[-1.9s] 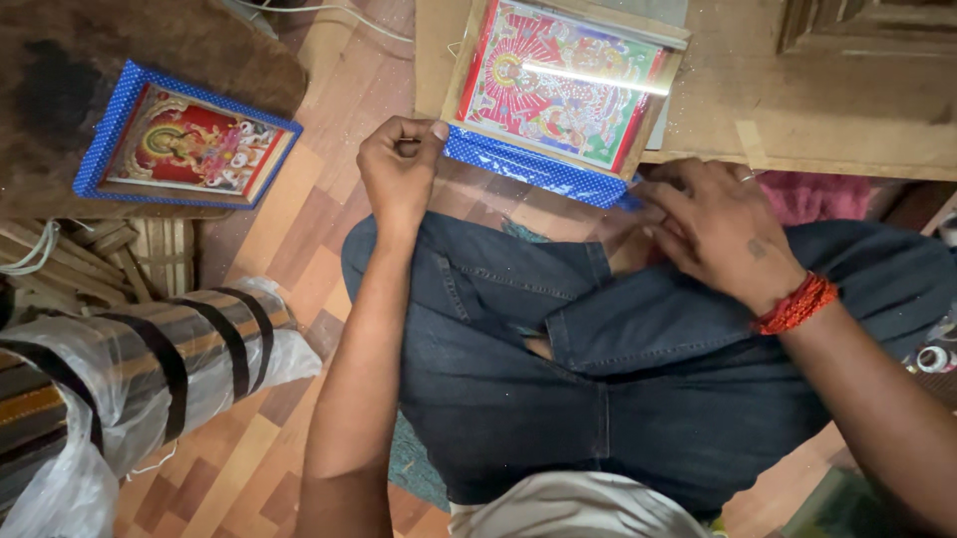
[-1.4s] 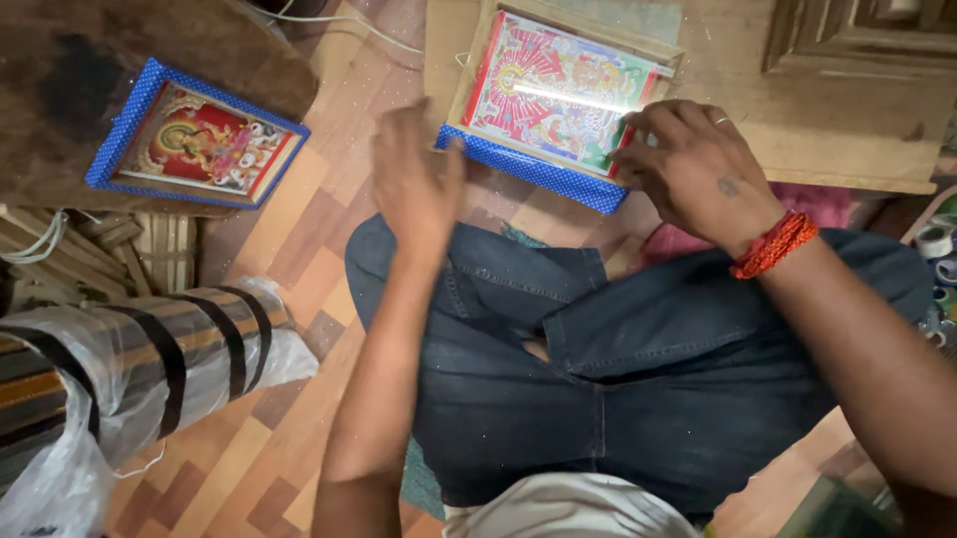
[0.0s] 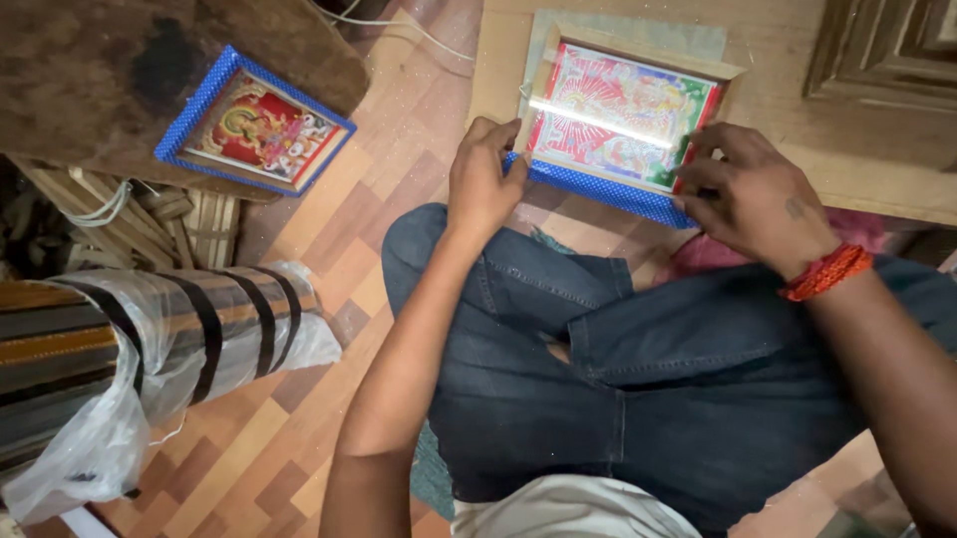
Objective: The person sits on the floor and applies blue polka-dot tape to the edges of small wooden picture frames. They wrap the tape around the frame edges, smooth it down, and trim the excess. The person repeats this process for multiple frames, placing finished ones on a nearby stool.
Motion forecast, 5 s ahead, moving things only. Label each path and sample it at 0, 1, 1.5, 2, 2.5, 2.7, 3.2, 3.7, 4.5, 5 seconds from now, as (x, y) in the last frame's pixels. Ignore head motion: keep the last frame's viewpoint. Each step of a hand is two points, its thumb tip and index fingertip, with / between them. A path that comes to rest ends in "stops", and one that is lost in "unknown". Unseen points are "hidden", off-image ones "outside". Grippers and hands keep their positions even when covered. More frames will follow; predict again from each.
small wooden picture frame with pink and green deity print: (621, 120) (623, 121) (621, 122) (618, 119) (621, 114) (623, 118) (608, 124) (636, 145) (620, 365) (612, 359)
roll of blue polka-dot tape: hidden (668, 216) hidden hidden hidden (676, 198) (670, 213) (731, 222) (579, 289) (495, 304)
left hand: (521, 158)/(518, 122) (535, 177)/(537, 132) (534, 184)/(534, 146) (521, 185)/(533, 143) (515, 184)/(531, 139) (500, 181)/(525, 149) (508, 190)/(529, 142) (545, 226)/(556, 183) (577, 313)/(580, 289) (477, 358)/(497, 236)
right hand: (681, 202)/(686, 182) (672, 211)/(676, 189) (674, 212)/(674, 184) (678, 212)/(657, 165) (550, 183)/(535, 115) (526, 172)/(496, 81) (546, 241)/(555, 215) (652, 181)/(660, 170) (657, 390)/(671, 362) (664, 388)/(668, 362)

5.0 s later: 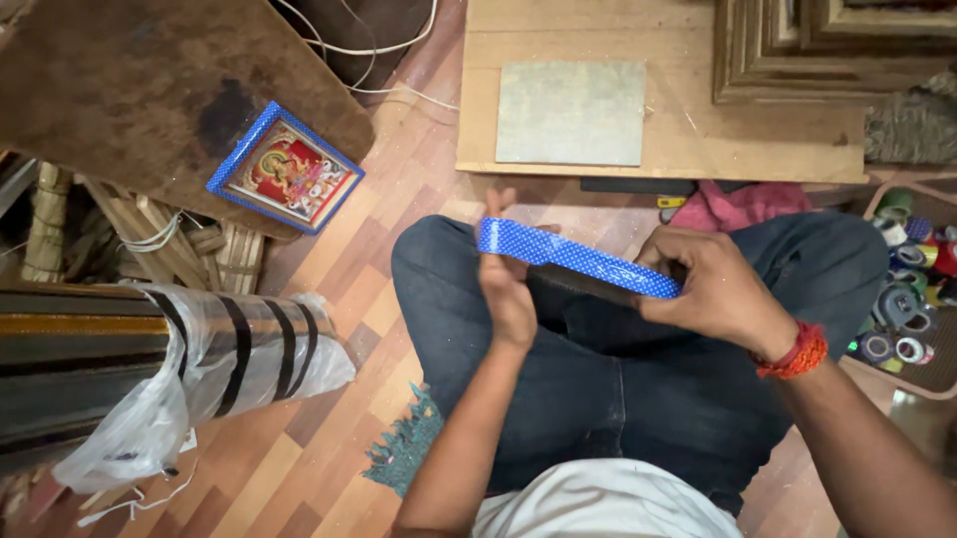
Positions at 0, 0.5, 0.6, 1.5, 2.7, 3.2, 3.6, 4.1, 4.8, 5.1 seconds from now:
small wooden picture frame with pink and green deity print: (598, 273) (671, 284) (678, 290) (673, 292) (632, 280) (615, 297) (618, 309) (643, 310) stops
roll of blue polka-dot tape: (498, 236) (521, 242) (522, 246) (514, 256) (502, 238) (492, 246) (507, 253) (518, 256) (509, 257) (503, 262)
left hand: (488, 267)/(494, 193) (592, 279)/(515, 203) (592, 283)/(515, 210) (592, 288)/(500, 219) (569, 268)/(492, 204) (540, 278)/(494, 219) (552, 293)/(517, 229) (563, 296)/(535, 234) (558, 293)/(520, 230) (559, 298)/(504, 227)
right hand: (647, 300)/(646, 278) (617, 304)/(617, 245) (600, 305)/(596, 247) (592, 286)/(591, 245) (713, 307)/(731, 289) (736, 343)/(733, 315) (722, 369)/(743, 344) (739, 360)/(799, 357) (762, 373)/(914, 350) (788, 351)/(775, 321)

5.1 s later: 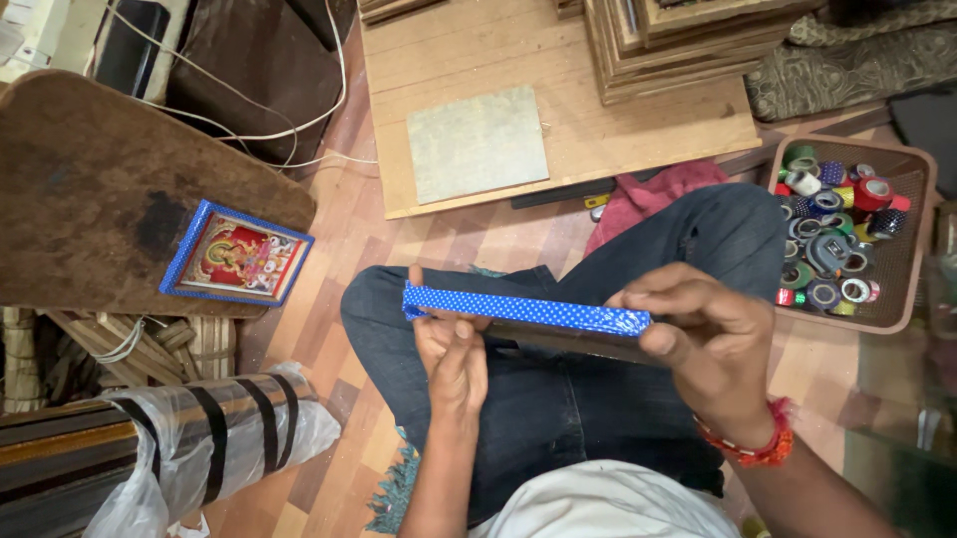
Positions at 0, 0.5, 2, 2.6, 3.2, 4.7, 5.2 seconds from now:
small wooden picture frame with pink and green deity print: (534, 318) (513, 309) (516, 257) (530, 274) (535, 281) (504, 274) (508, 265)
roll of blue polka-dot tape: (416, 302) (379, 293) (419, 181) (442, 201) (458, 199) (419, 239) (419, 233)
left hand: (467, 324)/(417, 268) (444, 311)/(375, 258) (462, 192)/(417, 144) (484, 204)/(436, 162) (490, 205)/(456, 165) (468, 243)/(419, 203) (462, 228)/(415, 195)
right hand: (643, 335)/(635, 308) (646, 342)/(621, 298) (550, 283)/(563, 271) (619, 224)/(600, 217) (618, 272)/(591, 221) (508, 251)/(524, 239) (498, 282)/(480, 230)

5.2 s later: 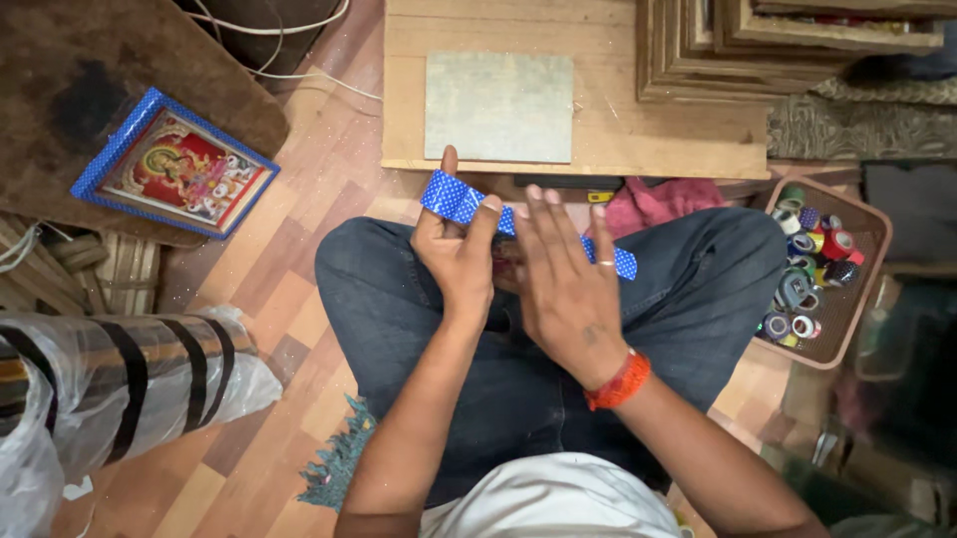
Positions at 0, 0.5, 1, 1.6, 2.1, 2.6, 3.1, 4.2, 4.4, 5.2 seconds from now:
small wooden picture frame with pink and green deity print: (541, 251) (542, 255) (540, 259) (559, 267) (487, 230) (527, 230) (532, 226) (532, 233) (533, 234) (529, 253)
roll of blue polka-dot tape: (444, 194) (448, 203) (451, 219) (464, 221) (575, 206) (422, 118) (431, 136) (433, 145) (435, 143) (416, 181)
left hand: (496, 200)/(448, 150) (497, 204)/(445, 163) (498, 243)/(448, 180) (512, 248)/(461, 180) (599, 264)/(589, 171) (441, 122)/(434, 99) (470, 152)/(438, 105) (471, 159)/(438, 108) (461, 155)/(436, 110) (461, 190)/(419, 143)
right hand: (527, 267)/(527, 208) (580, 295)/(594, 237) (510, 250)/(501, 213) (621, 297)/(613, 262) (577, 280)/(587, 256) (585, 250)/(586, 238) (594, 245)/(592, 230) (577, 232)/(558, 184) (478, 177)/(483, 152) (545, 224)/(552, 215)

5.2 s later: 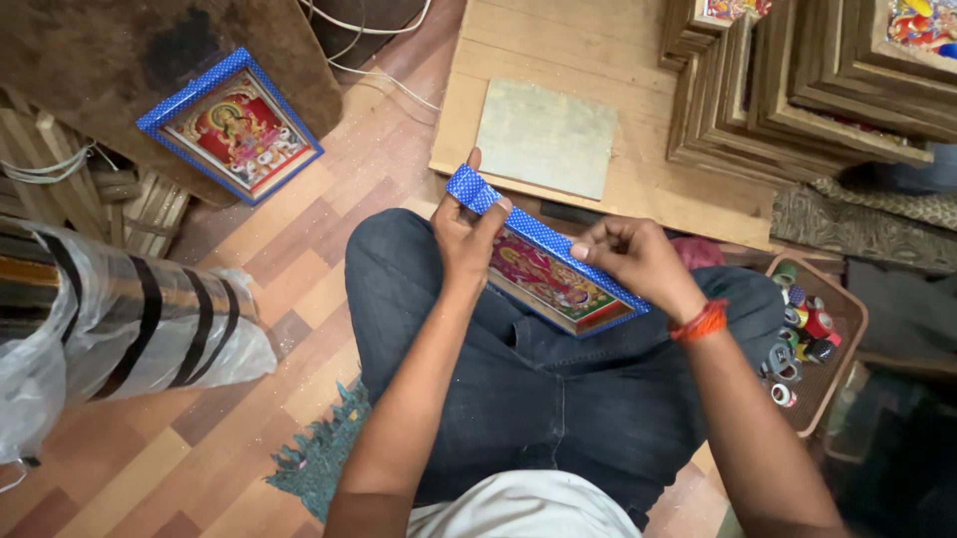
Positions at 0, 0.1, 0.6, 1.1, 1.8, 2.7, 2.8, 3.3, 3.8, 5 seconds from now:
small wooden picture frame with pink and green deity print: (556, 272) (550, 272) (551, 269) (559, 291) (552, 274) (556, 275) (555, 279) (554, 285) (569, 278) (582, 259)
roll of blue polka-dot tape: (467, 185) (465, 187) (457, 190) (455, 212) (460, 200) (459, 207) (458, 210) (465, 208) (529, 200) (518, 153)
left hand: (507, 201)/(476, 153) (508, 202)/(475, 154) (500, 206)/(468, 160) (499, 229)/(465, 182) (497, 211)/(468, 168) (492, 219)/(466, 176) (492, 224)/(465, 182) (496, 230)/(470, 183) (567, 266)/(551, 175) (563, 187)/(532, 118)
right hand: (576, 248)/(582, 242) (575, 258)/(580, 214) (570, 293)/(573, 240) (643, 328)/(631, 318) (558, 312)/(563, 263) (498, 241)/(486, 207) (511, 257)/(498, 221) (623, 324)/(627, 296) (605, 332)/(621, 315) (616, 279)/(617, 272)

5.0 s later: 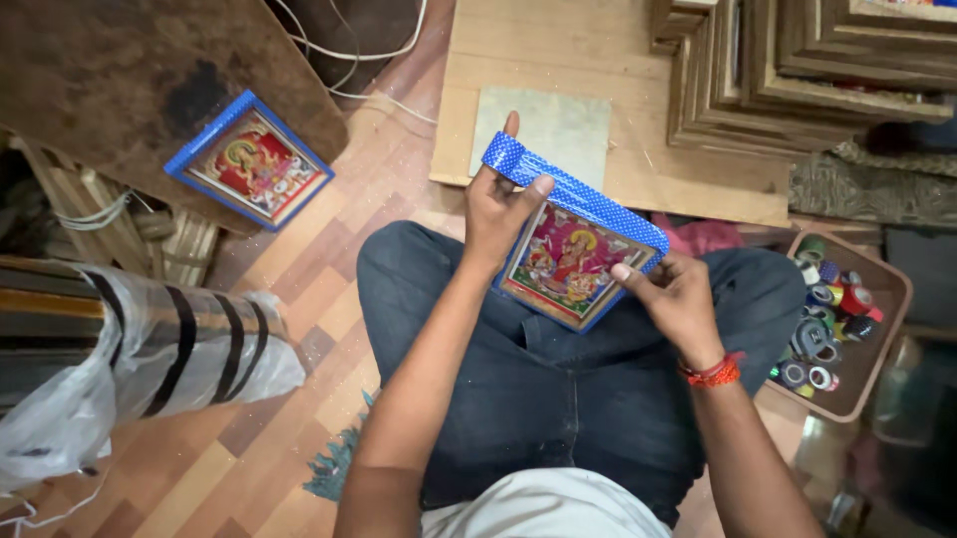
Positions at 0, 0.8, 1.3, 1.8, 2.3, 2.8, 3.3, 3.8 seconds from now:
small wooden picture frame with pink and green deity print: (580, 251) (573, 257) (580, 258) (575, 263) (569, 260) (573, 266) (569, 283) (560, 316)
roll of blue polka-dot tape: (504, 154) (499, 162) (500, 161) (493, 170) (489, 183) (482, 183) (469, 229) (464, 261)
left hand: (551, 181)/(515, 118) (545, 183)/(502, 124) (539, 184)/(503, 128) (549, 196)/(497, 135) (523, 188)/(491, 150) (532, 192)/(485, 150) (517, 236)/(476, 194) (542, 295)/(465, 220)
right hand: (619, 268)/(620, 261) (645, 245)/(643, 231) (574, 217)/(567, 173) (586, 221)/(606, 236) (536, 257)/(532, 191) (667, 297)/(660, 265) (637, 210)/(643, 193) (596, 216)/(589, 186)

